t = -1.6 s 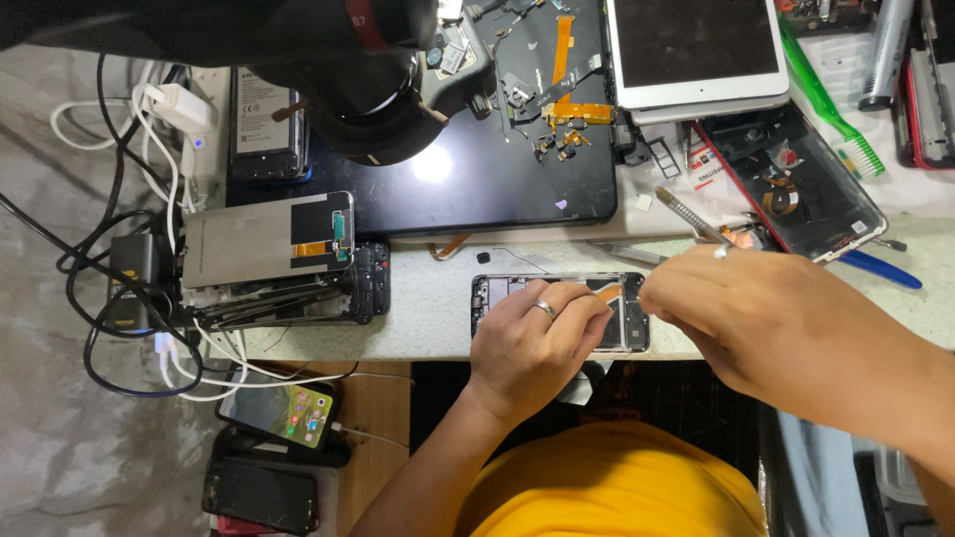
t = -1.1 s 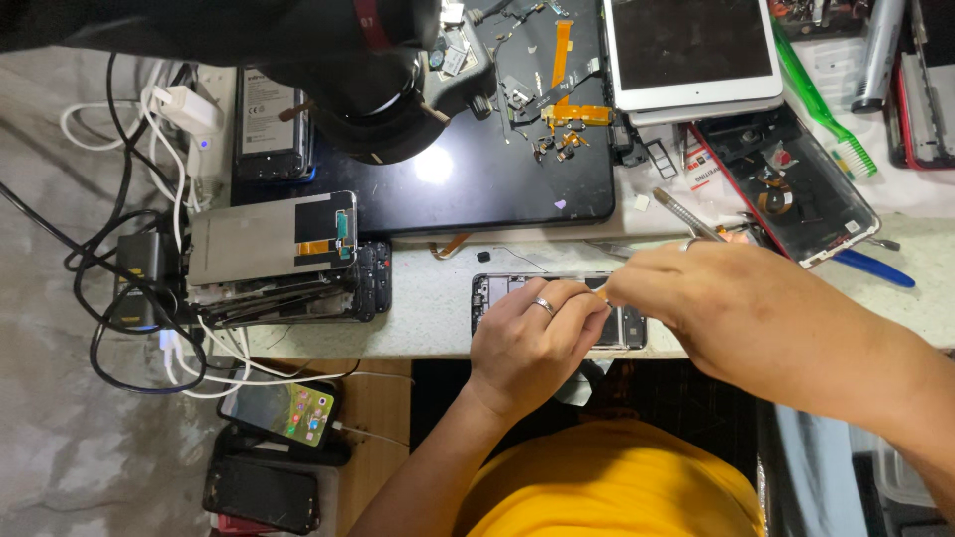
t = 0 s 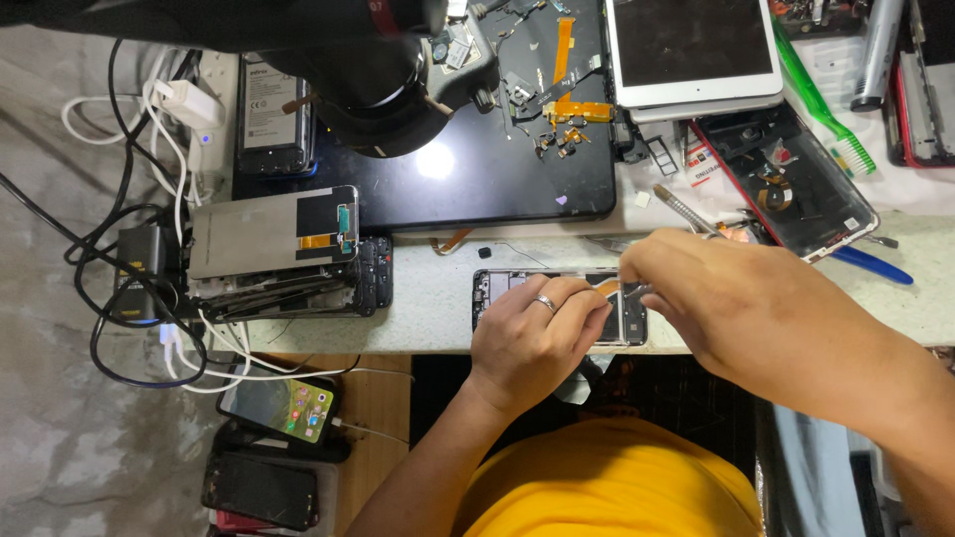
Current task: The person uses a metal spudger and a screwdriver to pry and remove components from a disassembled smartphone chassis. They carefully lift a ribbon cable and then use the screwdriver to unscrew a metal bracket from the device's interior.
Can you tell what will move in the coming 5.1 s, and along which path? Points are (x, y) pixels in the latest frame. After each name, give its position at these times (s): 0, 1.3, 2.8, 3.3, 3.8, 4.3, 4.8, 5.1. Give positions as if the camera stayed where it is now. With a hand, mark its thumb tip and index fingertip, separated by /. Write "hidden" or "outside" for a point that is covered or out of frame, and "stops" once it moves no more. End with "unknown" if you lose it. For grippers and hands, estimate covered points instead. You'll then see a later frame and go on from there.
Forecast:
precision screwdriver with red cap: (645, 291) (691, 297) (710, 287) (683, 277) stops
left hand: (601, 305)/(594, 298) (679, 191)/(702, 174) (623, 347)/(609, 294) stops
right hand: (653, 302)/(634, 270) (661, 304)/(688, 275) (678, 298)/(707, 257) (654, 288)/(682, 255) (672, 280)/(711, 269) (661, 288)/(673, 261) (650, 293)/(665, 248) (654, 292)/(671, 253)

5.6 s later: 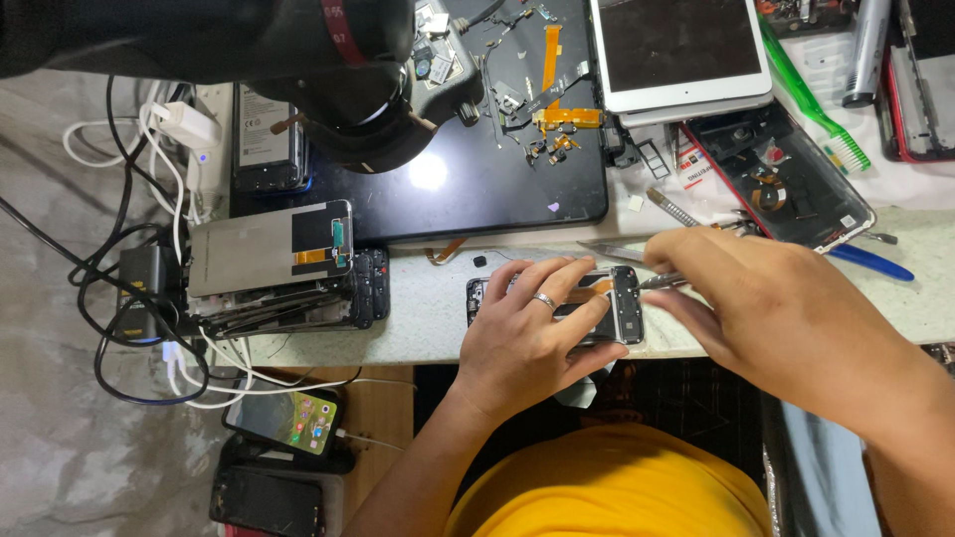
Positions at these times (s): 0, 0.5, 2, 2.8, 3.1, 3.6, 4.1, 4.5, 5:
precision screwdriver with red cap: (671, 280) (678, 282) (711, 276) (671, 289) (662, 284) stops
right hand: (654, 303)/(664, 262) (668, 303)/(663, 262) (681, 287)/(698, 257) (649, 306)/(671, 266) (653, 300)/(665, 274) (663, 315)/(654, 286) (650, 303)/(658, 271) (642, 302)/(655, 255) (647, 301)/(660, 259)

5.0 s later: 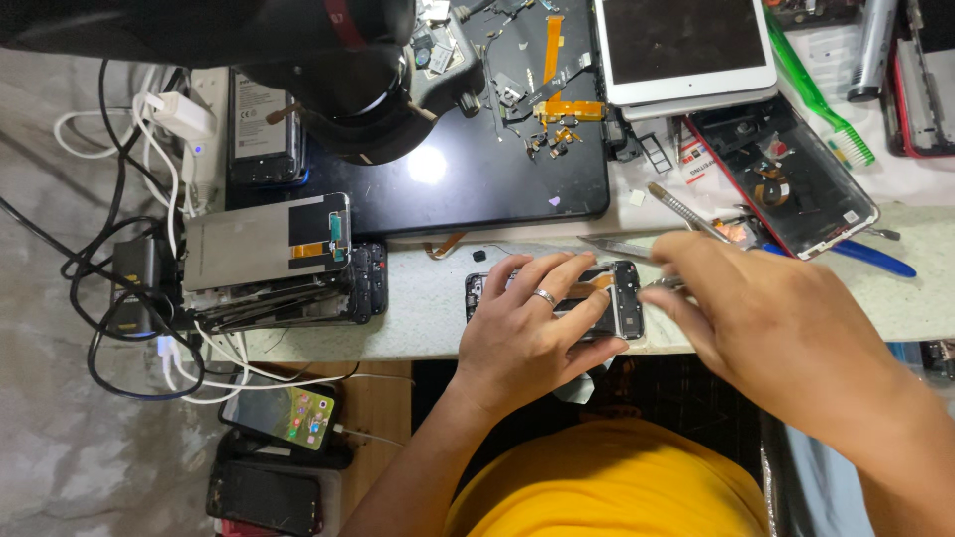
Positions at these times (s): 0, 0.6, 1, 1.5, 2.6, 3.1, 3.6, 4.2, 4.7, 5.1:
precision screwdriver with red cap: (670, 282) (698, 300) (675, 296) (662, 300) hidden (675, 300) (670, 299) hidden hidden hidden
right hand: (653, 298)/(667, 256) (678, 319)/(680, 289) (653, 311)/(673, 272) (668, 319)/(662, 288) (665, 331)/(644, 286) (655, 321)/(663, 288) (654, 320)/(662, 289) (650, 315)/(641, 295) (660, 323)/(643, 298) (633, 310)/(653, 260)

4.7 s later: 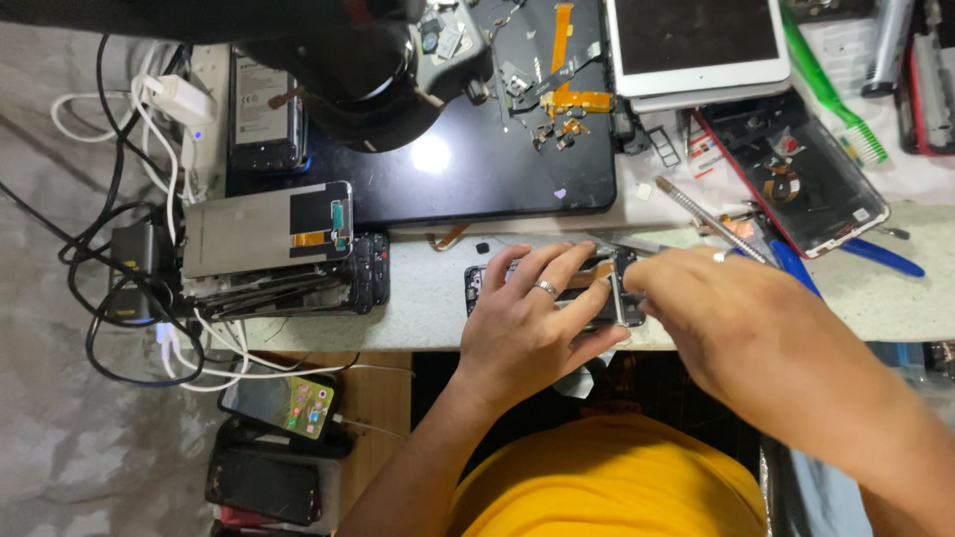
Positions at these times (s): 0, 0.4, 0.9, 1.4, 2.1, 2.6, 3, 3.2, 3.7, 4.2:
precision screwdriver with red cap: hidden hidden hidden hidden (651, 292) (711, 312) (702, 314) (647, 313) hidden hidden
left hand: (619, 330)/(601, 285) (620, 330)/(603, 288) (620, 329)/(600, 287) (620, 331)/(599, 288) (617, 326)/(599, 295) (602, 317)/(590, 285) stops
right hand: (661, 316)/(645, 290) (634, 303)/(655, 253) (640, 324)/(639, 284) (652, 330)/(632, 290) (650, 313)/(647, 268) (683, 326)/(694, 295) (674, 328)/(681, 296) (677, 341)/(665, 315) (655, 315)/(698, 299) (685, 346)/(664, 323)

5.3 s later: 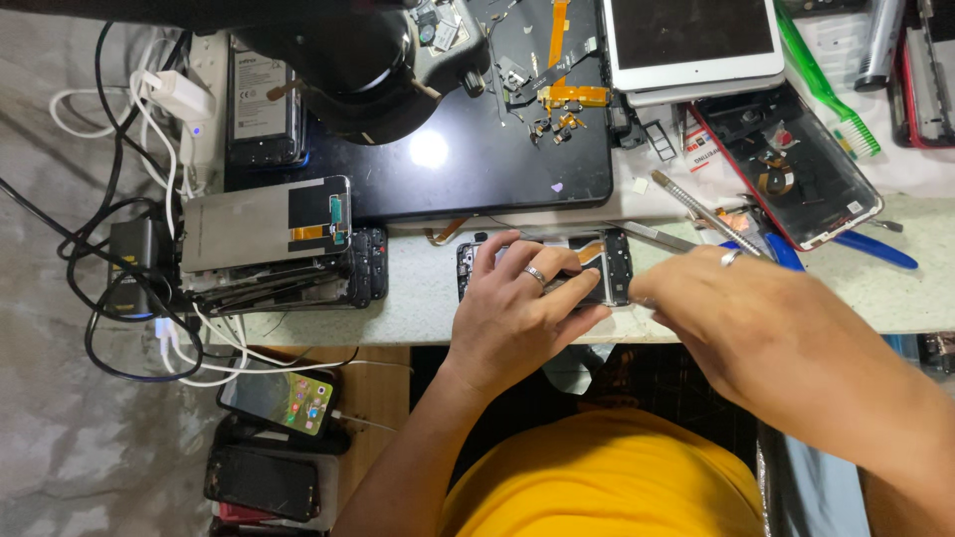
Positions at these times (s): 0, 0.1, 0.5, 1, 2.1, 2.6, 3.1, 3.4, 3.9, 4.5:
precision screwdriver with red cap: hidden (657, 299) (661, 302) (665, 305) (647, 291) (646, 296) (645, 302) (644, 306) (656, 303) (731, 295)
left hand: (604, 310)/(592, 277) (604, 310)/(592, 277) (604, 310)/(592, 277) (606, 310)/(591, 277) (606, 311)/(594, 278) (606, 311)/(591, 279) (603, 312)/(592, 281) (604, 310)/(592, 280) (605, 306)/(590, 286) (619, 312)/(615, 295)
right hand: (676, 333)/(645, 298) (666, 323)/(664, 281) (673, 334)/(648, 300) (671, 327)/(667, 297) (640, 317)/(643, 265) (640, 335)/(626, 288) (659, 337)/(635, 301) (654, 332)/(644, 287) (652, 322)/(653, 277) (722, 301)/(736, 287)

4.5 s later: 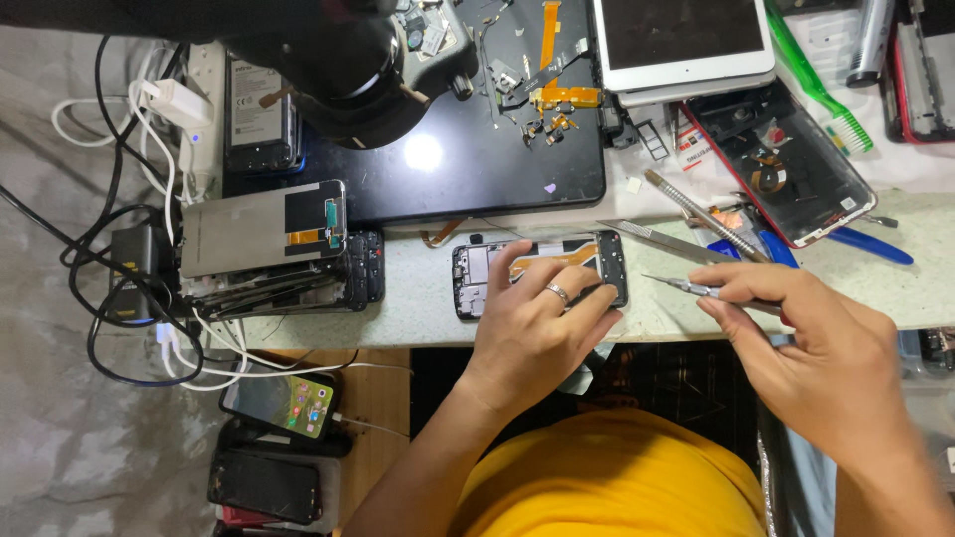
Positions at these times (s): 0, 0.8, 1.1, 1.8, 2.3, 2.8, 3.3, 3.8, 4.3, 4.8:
precision screwdriver with red cap: (724, 295) (636, 297) (627, 304) (845, 170) (839, 255) (644, 270) (633, 272) (736, 251) (660, 277) (655, 261)
left hand: (613, 313)/(609, 296) (605, 309)/(608, 306) (601, 310)/(604, 307) (632, 274)/(629, 276) (755, 148)/(764, 136) (587, 288)/(585, 273) (614, 276)/(607, 262) (614, 261)/(606, 264) stops
right hand: (715, 301)/(728, 287) (636, 311)/(629, 290) (626, 306)/(619, 292) (811, 173)/(822, 165) (795, 241)/(798, 232) (634, 288)/(655, 275) (633, 292)/(650, 269) (714, 239)/(716, 225) (630, 297)/(645, 263) (631, 293)/(644, 260)

